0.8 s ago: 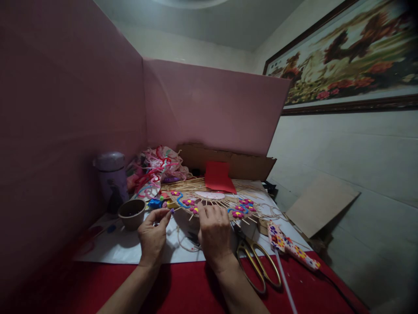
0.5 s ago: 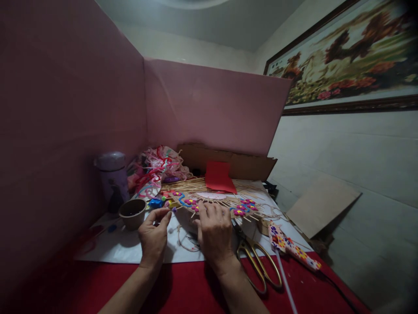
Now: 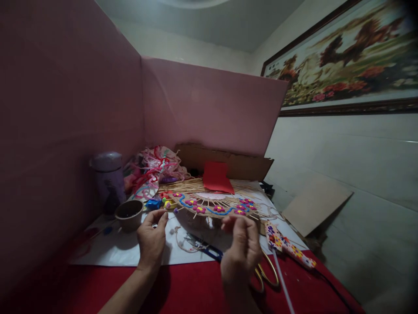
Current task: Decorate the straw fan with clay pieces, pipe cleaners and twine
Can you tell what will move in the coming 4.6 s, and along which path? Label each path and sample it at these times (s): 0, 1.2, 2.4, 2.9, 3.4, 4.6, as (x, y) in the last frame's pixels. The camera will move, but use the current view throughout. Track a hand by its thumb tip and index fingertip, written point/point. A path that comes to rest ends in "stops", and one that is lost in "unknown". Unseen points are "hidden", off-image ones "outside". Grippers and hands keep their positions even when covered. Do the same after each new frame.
right hand: (236, 224)/(227, 222) (204, 207)/(203, 214) stops

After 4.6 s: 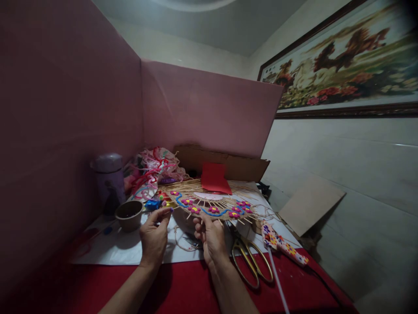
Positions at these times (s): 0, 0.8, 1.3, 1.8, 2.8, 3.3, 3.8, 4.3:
left hand: (171, 212)/(171, 209) (165, 211)/(161, 211) (161, 215)/(165, 215) (169, 214)/(163, 234) (169, 220)/(173, 223) (173, 237)/(178, 233) (175, 243)/(181, 243) (177, 245)/(181, 249)

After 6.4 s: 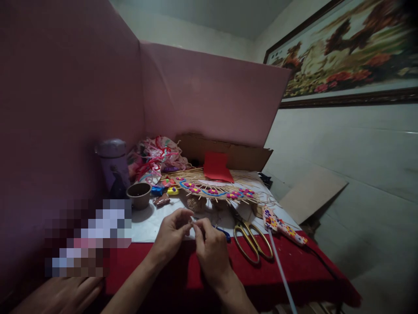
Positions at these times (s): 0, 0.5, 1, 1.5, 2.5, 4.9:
gold-handled scissors: (247, 233) (247, 233) (247, 233) (247, 233) (247, 233) (210, 277)
thin length of twine: (193, 222) (192, 219) (192, 221) (190, 219) (199, 224) (185, 216)
left hand: (195, 223)/(194, 217) (194, 222)/(192, 216) (194, 221)/(187, 216) (193, 220)/(192, 215) (198, 221)/(194, 224) (186, 217)/(183, 217)
right hand: (198, 226)/(194, 229) (197, 224)/(193, 222) (197, 225)/(193, 228) (197, 227)/(189, 230) (222, 233)/(217, 231) (227, 271)/outside

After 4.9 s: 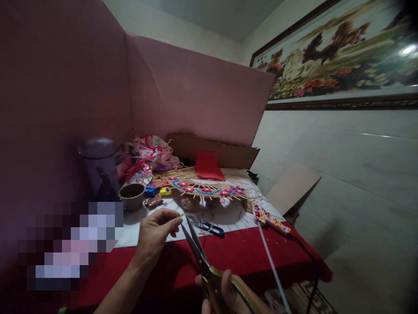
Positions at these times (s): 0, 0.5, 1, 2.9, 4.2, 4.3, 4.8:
gold-handled scissors: (210, 272) (203, 255) hidden hidden (236, 233) stops
thin length of twine: (182, 216) (184, 218) (183, 219) (183, 218) (172, 213) stops
left hand: (183, 217)/(180, 217) (185, 220)/(183, 220) (183, 218)/(181, 219) (177, 211)/(173, 213) (172, 209)/(169, 216) (172, 208)/(168, 216) (178, 214)/(175, 211)
right hand: (226, 264)/(202, 310) (219, 248)/(191, 264) unknown

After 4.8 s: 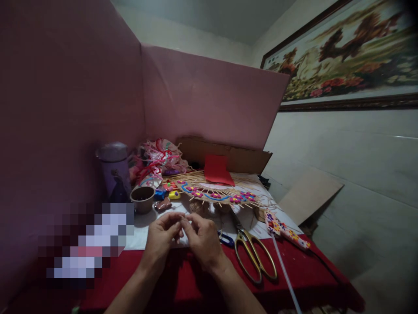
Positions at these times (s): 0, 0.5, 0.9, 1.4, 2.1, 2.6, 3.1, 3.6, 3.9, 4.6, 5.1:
left hand: (187, 220)/(184, 215) (185, 221)/(187, 219) (185, 221)/(187, 219) (187, 224)/(186, 222) (186, 218)/(188, 218) (184, 219)/(185, 229) (187, 219)/(183, 228) (187, 221)/(181, 231) (189, 220)/(180, 230) (187, 219)/(187, 225) (187, 216)/(185, 225)
right hand: (185, 221)/(182, 223) (188, 224)/(183, 225) (188, 224)/(182, 224) (190, 227)/(184, 229) (189, 220)/(186, 226) (189, 222)/(185, 229) (191, 222)/(187, 229) (192, 225)/(188, 229) (194, 217)/(188, 223) (193, 218)/(188, 224) (193, 219)/(190, 226)

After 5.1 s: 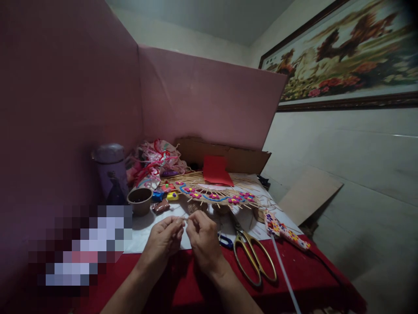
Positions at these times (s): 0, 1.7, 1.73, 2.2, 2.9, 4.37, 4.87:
thin length of twine: (185, 219) (184, 216) (187, 217) (189, 208) (174, 220) (174, 225) (178, 220)
right hand: (191, 221)/(188, 229) (193, 224)/(187, 223) (193, 224)/(187, 223) (195, 217)/(189, 219) (183, 229)/(180, 231) (190, 224)/(188, 227) (187, 224)/(187, 228)

